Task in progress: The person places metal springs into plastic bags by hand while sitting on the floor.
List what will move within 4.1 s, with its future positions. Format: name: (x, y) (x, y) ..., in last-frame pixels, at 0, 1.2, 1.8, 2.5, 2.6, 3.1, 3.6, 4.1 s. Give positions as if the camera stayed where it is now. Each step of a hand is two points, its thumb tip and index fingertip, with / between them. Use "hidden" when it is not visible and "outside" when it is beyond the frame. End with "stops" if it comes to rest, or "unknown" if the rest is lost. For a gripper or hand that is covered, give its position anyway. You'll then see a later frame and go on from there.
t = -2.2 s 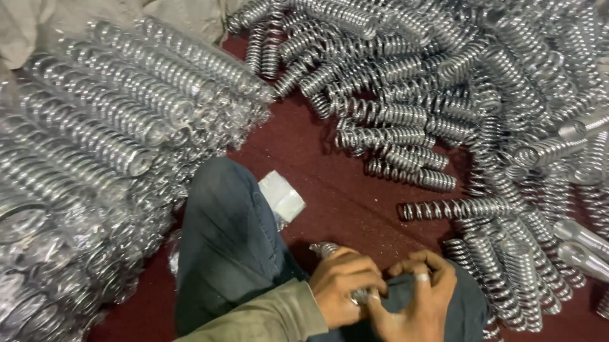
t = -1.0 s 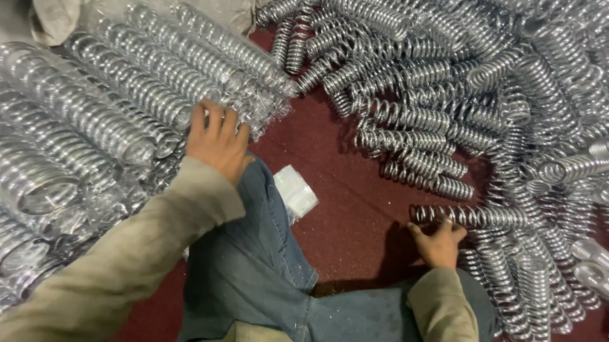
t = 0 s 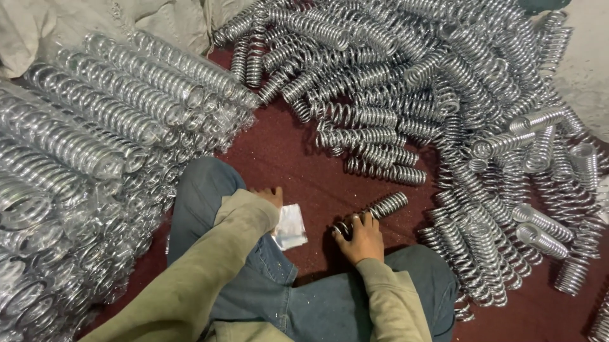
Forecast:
chrome coil spring: (373, 213) (332, 225) (330, 239) (330, 239) (330, 239) (330, 243) (329, 232) (340, 287)
clear plastic bag: hidden (297, 156) (305, 309) (322, 261) (322, 262) (318, 236) (330, 225) (338, 285)
left hand: (266, 219)/(266, 200) (293, 146)/(301, 136) (330, 282)/(328, 279) (331, 217)/(331, 225) (318, 224)/(321, 228) (308, 244)/(313, 226) (335, 259)/(318, 233) (363, 287)/(351, 289)
right hand: (335, 235)/(351, 226) (338, 214)/(347, 213) (337, 280)/(341, 284) (352, 225)/(343, 231) (339, 237)/(335, 243) (345, 249)/(342, 239) (308, 283)/(338, 239) (340, 293)/(345, 292)

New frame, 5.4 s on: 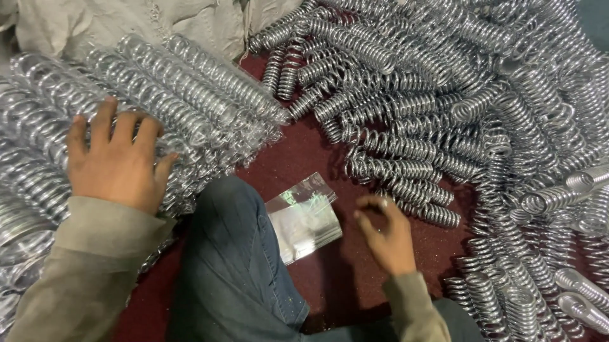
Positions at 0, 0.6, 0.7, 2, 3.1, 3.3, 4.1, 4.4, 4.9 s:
chrome coil spring: (395, 144) (413, 145) (423, 174) (381, 246) (381, 246) (381, 246) (397, 226) (395, 282) (373, 307)
clear plastic bag: hidden hidden hidden (379, 327) (404, 261) (361, 257) (390, 221) (368, 279) (360, 306)
left hand: (173, 154)/(156, 133) (296, 205)/(289, 200) (303, 198)/(293, 188) (395, 317)/(395, 303) (360, 225)/(359, 231) (338, 233)/(336, 241) (366, 264)/(351, 236) (354, 300)/(363, 257) outside/(392, 330)
right hand: (358, 215)/(358, 204) (418, 140)/(419, 152) (442, 174)/(429, 169) (413, 307)/(406, 306) (385, 236)/(382, 238) (359, 236)/(360, 233) (339, 280)/(371, 247) (380, 272)/(377, 259) (389, 322)/(384, 271)

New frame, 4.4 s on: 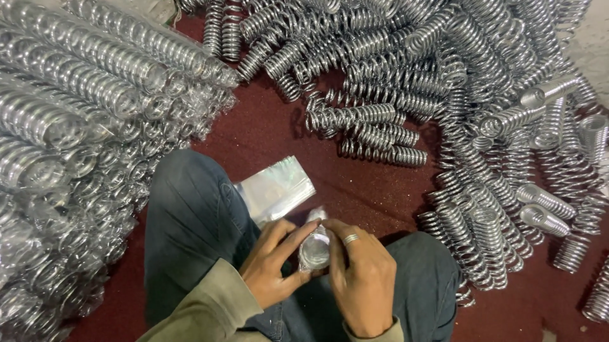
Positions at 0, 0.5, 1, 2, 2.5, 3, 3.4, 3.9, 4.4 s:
chrome coil spring: (315, 247) (316, 274) (80, 59) (31, 89) (23, 72) (23, 72) (23, 72) hidden hidden
chrome coil spring: (352, 117) (352, 117) (352, 117) (348, 103) (408, 122) (330, 235) (331, 223) (328, 226) (332, 233)
clear plastic bag: (315, 245) (316, 273) (83, 59) (32, 90) (23, 72) (23, 72) (23, 72) hidden hidden
clear plastic bag: hidden hidden hidden hidden hidden hidden (267, 169) (275, 154) (314, 290)
left hand: (314, 268)/(315, 223) (352, 306)/(355, 288) (120, 95)/(131, 55) (115, 100)/(91, 85) (229, 171)/(223, 158) (239, 170)/(243, 170) (271, 148)/(252, 154) (265, 142)/(276, 137) (331, 280)/(337, 263)
right hand: (332, 235)/(326, 223) (354, 281)/(342, 233) (332, 269)/(334, 264) (336, 111)/(353, 91) (404, 99)/(428, 103) (322, 226)/(335, 223) (320, 215)/(332, 208) (323, 220)/(352, 196) (344, 267)/(346, 265)

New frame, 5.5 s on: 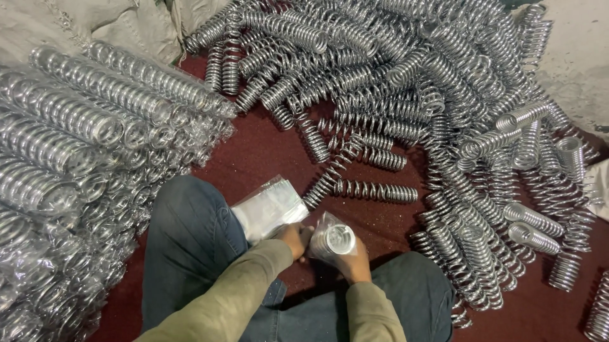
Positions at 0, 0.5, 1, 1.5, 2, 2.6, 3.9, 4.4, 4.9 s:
chrome coil spring: (331, 240) (333, 241) (337, 252) (339, 274) (282, 173) (70, 82) hidden hidden hidden
chrome coil spring: (332, 175) (332, 175) (332, 175) (332, 175) (332, 175) (337, 173) (328, 231) stops
clear plastic bag: (330, 239) (329, 239) (337, 249) (340, 275) (282, 173) (70, 83) hidden hidden hidden
clear plastic bag: hidden hidden hidden hidden hidden hidden (320, 257) (336, 298) (305, 296)
left hand: (312, 226)/(311, 238) (315, 260)/(324, 227) (337, 303)/(325, 247) (385, 306)/(380, 305) (295, 177)/(312, 185) (155, 125)/(135, 95) (291, 241)/(311, 235) (346, 297)/(347, 280) (300, 248)/(302, 278)
right hand: (326, 246)/(333, 240) (340, 267)/(336, 257) (347, 280)/(342, 260) (370, 301)/(375, 272) (347, 274)/(350, 257) (305, 192)/(328, 200) (369, 220)/(359, 223) (365, 281)/(353, 288) (330, 283)/(328, 290)

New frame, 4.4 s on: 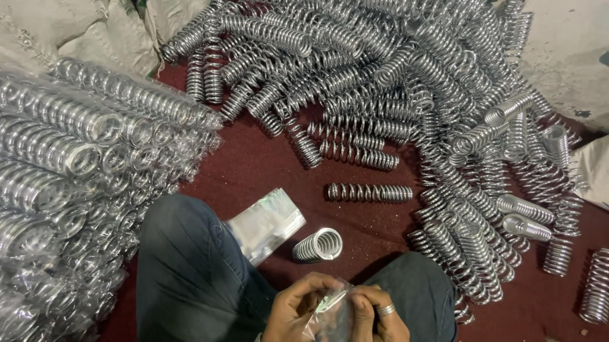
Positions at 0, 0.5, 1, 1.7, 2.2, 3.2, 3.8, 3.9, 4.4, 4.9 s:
chrome coil spring: (318, 245) (318, 245) (318, 245) (319, 245) (335, 262) (176, 45) (123, 80) (136, 86) stops
chrome coil spring: (369, 193) (369, 193) (369, 193) (369, 193) (369, 193) (369, 193) (369, 193) (365, 183) (342, 212) (330, 228)
clear plastic bag: (328, 315) (297, 314) (315, 258) (323, 237) (324, 261) (178, 45) (124, 80) (136, 86) stops
clear plastic bag: hidden hidden hidden hidden hidden hidden hidden hidden (267, 203) (298, 193)
left hand: (340, 307)/(341, 289) (290, 260)/(294, 290) (301, 225)/(303, 229) (305, 260)/(307, 228) (322, 301)/(307, 252) (216, 106)/(228, 67) (183, 118)/(185, 81) (235, 147)/(232, 133) (252, 196)/(248, 193) (289, 188)/(281, 196)
right hand: (359, 290)/(347, 298) (323, 292)/(322, 300) (327, 222)/(323, 231) (320, 264)/(319, 250) (333, 262)/(328, 251) (334, 279)/(341, 272) (318, 194)/(336, 185) (316, 196)/(337, 183) (329, 195)/(353, 198) (320, 208)/(346, 173)

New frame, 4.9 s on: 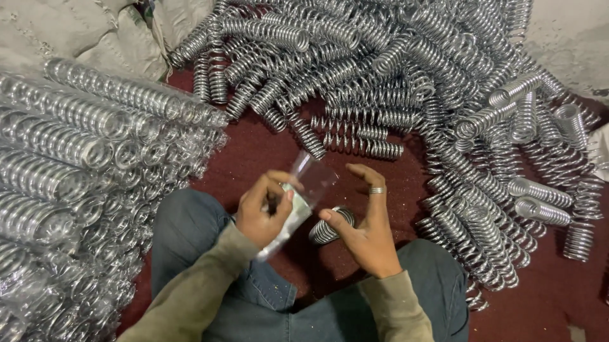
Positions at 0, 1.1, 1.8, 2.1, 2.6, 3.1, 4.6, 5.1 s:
chrome coil spring: (331, 226) (331, 226) (335, 233) (336, 237) (338, 232) (330, 226) outside hidden
clear plastic bag: (300, 195) (328, 274) (332, 230) (333, 235) (340, 224) (331, 222) outside hidden
left hand: (291, 190)/(283, 199) (333, 215)/(333, 225) (310, 230)/(307, 229) (329, 256)/(318, 228) (333, 254)/(322, 224) (336, 256)/(318, 241) (86, 256)/(16, 213) (120, 274)/(98, 258)
right hand: (321, 209)/(347, 172) (361, 217)/(357, 220) (341, 243)/(346, 217) (338, 231)/(343, 222) (383, 234)/(376, 221) (316, 277)/(339, 233) (308, 284)/(306, 274) (309, 169)/(309, 143)

